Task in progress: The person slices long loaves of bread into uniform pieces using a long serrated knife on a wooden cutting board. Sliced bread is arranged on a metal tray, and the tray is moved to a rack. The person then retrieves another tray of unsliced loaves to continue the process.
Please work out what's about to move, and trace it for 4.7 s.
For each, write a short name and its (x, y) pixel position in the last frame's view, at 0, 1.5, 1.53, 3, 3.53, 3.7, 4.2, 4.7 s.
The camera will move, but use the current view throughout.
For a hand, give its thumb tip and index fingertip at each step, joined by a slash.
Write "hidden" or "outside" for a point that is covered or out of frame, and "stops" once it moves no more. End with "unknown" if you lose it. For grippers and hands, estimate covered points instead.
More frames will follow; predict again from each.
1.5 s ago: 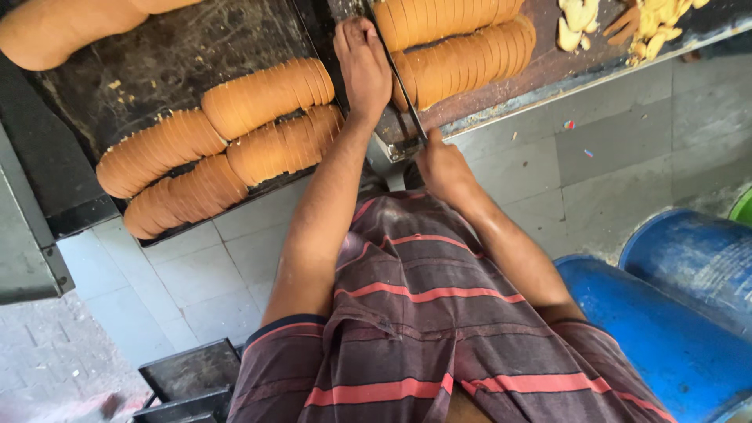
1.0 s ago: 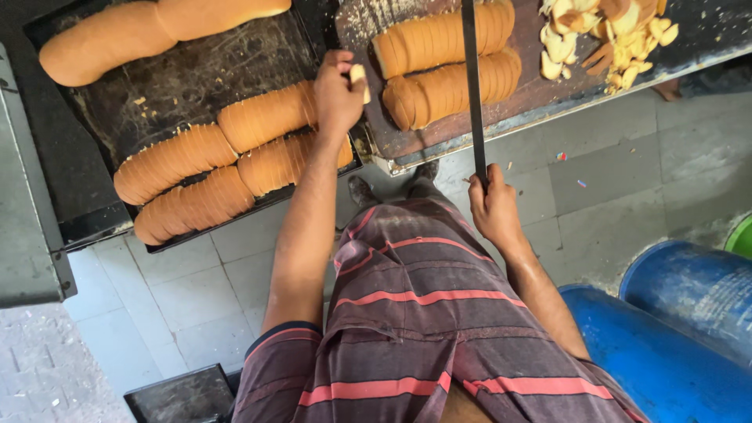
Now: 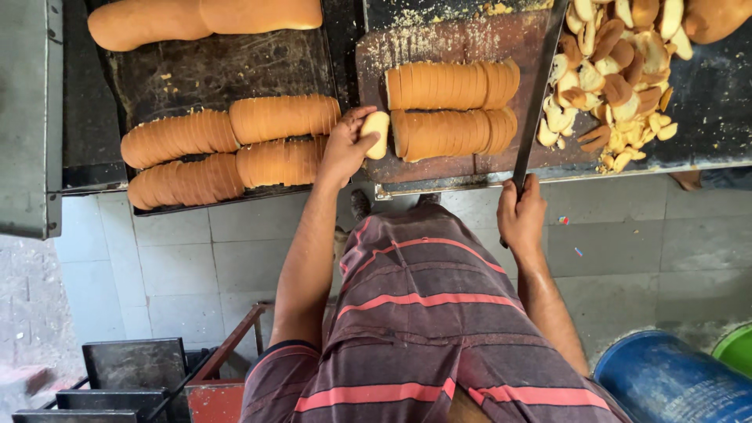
long serrated knife: (538, 96) (578, 60) stops
sliced bread loaf: (454, 133) (408, 157) (405, 158) (195, 117) stops
sliced bread loaf: (452, 86) (452, 86) (452, 86) (458, 93) (434, 63) (368, 59) (299, 94) (299, 94)
long golden bread loaf: (261, 13) (261, 13) (261, 13) (261, 13) (261, 13) (261, 13) (261, 13) outside
left hand: (376, 137)/(373, 110) (386, 177)/(372, 130) (382, 179)/(365, 131) (380, 125)/(353, 67) (404, 95)/(392, 41) (349, 98)/(322, 43) (216, 68)/(171, 13) (181, 47)/outside
right hand: (509, 182)/(513, 189) (447, 176)/(448, 126) (442, 176)/(442, 125) (488, 108)/(542, 53) (464, 90)/(484, 26) (405, 79)/(412, 16) (318, 43)/outside (300, 35)/outside

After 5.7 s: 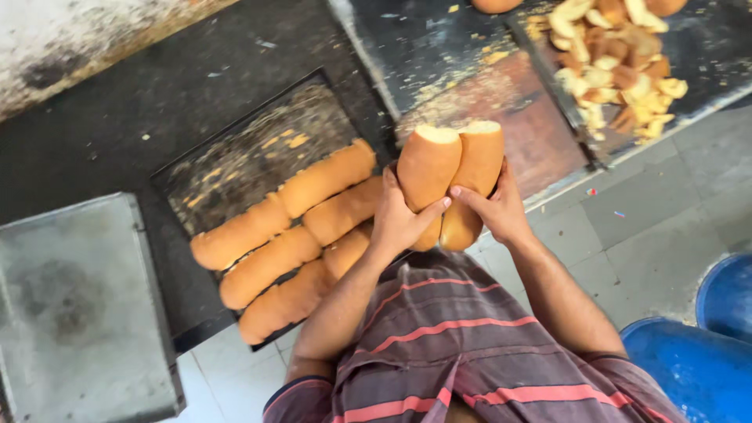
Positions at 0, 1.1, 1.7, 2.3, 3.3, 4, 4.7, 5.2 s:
long serrated knife: (555, 92) (555, 92) (577, 115) (546, 157) (531, 156) (527, 167) (522, 168) (519, 166)
long golden bread loaf: (425, 182) (529, 145) (530, 153) stops
long golden bread loaf: (474, 182) (512, 174) (507, 192) stops
left hand: (448, 201)/(406, 162) (529, 194)/(507, 115) (525, 229)/(518, 158) (507, 223)/(467, 175) (516, 139)/(499, 125) (516, 139)/(498, 125) (524, 141)/(498, 126) (524, 141)/(498, 124)
right hand: (455, 189)/(477, 150) (599, 173)/(607, 156) (610, 179)/(612, 159) (564, 222)/(571, 208) (552, 210)/(560, 206) (551, 231)/(559, 226) (549, 233)/(556, 226) (545, 234)/(551, 228)

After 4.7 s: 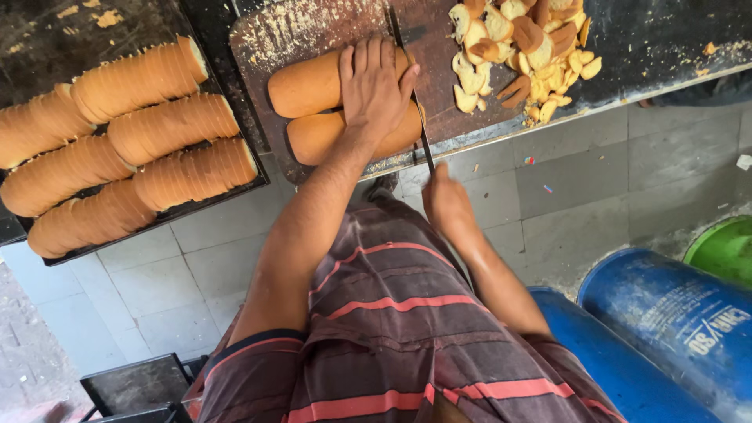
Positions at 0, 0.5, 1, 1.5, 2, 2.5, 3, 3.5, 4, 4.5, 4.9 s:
long serrated knife: (414, 100) (414, 97) (412, 96) (434, 83) (414, 90) (416, 106) (416, 113) (412, 118) (410, 92) (407, 91) (402, 89)
oval bread end slice: (418, 116) (418, 116) (418, 116) (479, 84) stops
left hand: (413, 65)/(388, 36) (413, 65)/(387, 33) (409, 64)/(383, 35) (402, 59)/(384, 34) (400, 59)/(384, 37) (401, 59)/(384, 35) (401, 58)/(384, 33) (400, 60)/(383, 35) stops
right hand: (429, 183)/(440, 176) (428, 183)/(437, 177) (429, 174)/(438, 168) (443, 157)/(453, 152) (430, 174)/(441, 173) (434, 190)/(445, 182) (433, 196)/(442, 192) (429, 195)/(437, 191) (421, 164)/(432, 162) (417, 165)/(427, 160) (410, 157)/(422, 146)

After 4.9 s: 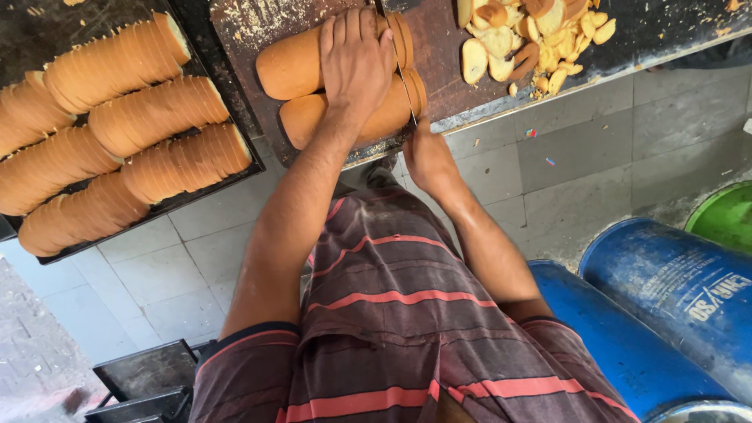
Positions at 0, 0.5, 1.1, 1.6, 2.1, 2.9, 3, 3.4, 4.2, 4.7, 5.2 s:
long serrated knife: (398, 67) (398, 71) (408, 71) (405, 82) (402, 74) (405, 107) (401, 87) (402, 74) (407, 81) (398, 73) (397, 74)
right hand: (408, 139)/(420, 128) (409, 146)/(420, 135) (421, 144)/(433, 139) (422, 173)/(433, 164) (414, 153)/(425, 146) (424, 185)/(434, 181) (416, 162)/(425, 156) (416, 151)/(427, 146) (418, 158)/(431, 148) (410, 148)/(421, 136) (411, 153)/(421, 144)

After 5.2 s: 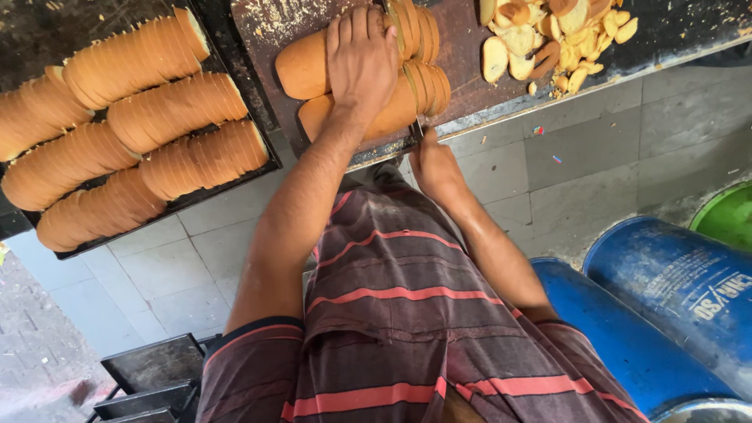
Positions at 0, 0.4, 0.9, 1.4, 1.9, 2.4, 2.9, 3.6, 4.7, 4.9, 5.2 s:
long serrated knife: (403, 73) (410, 70) (411, 90) (409, 87) (405, 73) (402, 72) (411, 72) (403, 64) (414, 110) (400, 78) (410, 106)
right hand: (417, 151)/(427, 142) (425, 146)/(436, 130) (430, 182)/(440, 175) (425, 175)/(437, 168) (416, 154)/(427, 144) (416, 152)/(425, 146) (427, 155)/(439, 149) (417, 144)/(428, 133) (433, 181)/(441, 177) (417, 156)/(426, 150) (426, 184)/(437, 176)

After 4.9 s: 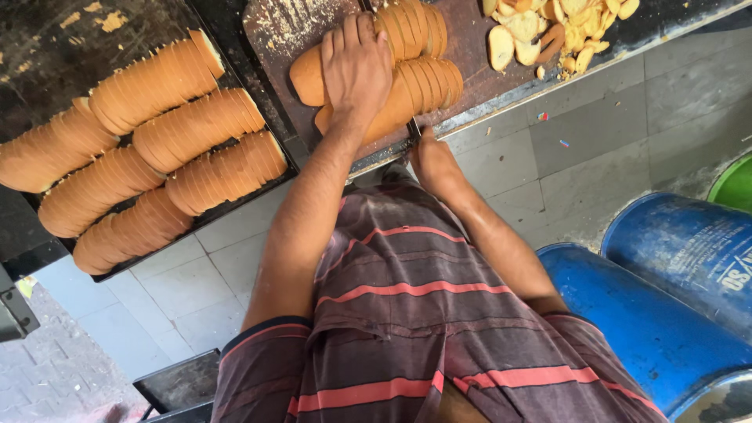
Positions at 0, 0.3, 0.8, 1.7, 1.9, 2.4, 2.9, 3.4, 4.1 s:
long serrated knife: (396, 80) (408, 107) (404, 75) (401, 67) (416, 100) (414, 104) (407, 94) (405, 83) (411, 90)
right hand: (419, 156)/(427, 149) (430, 182)/(440, 174) (422, 145)/(433, 138) (424, 146)/(434, 139) (441, 185)/(452, 178) (438, 182)/(449, 178) (428, 172)/(437, 167) (423, 162)/(434, 153) (435, 178)/(447, 172)

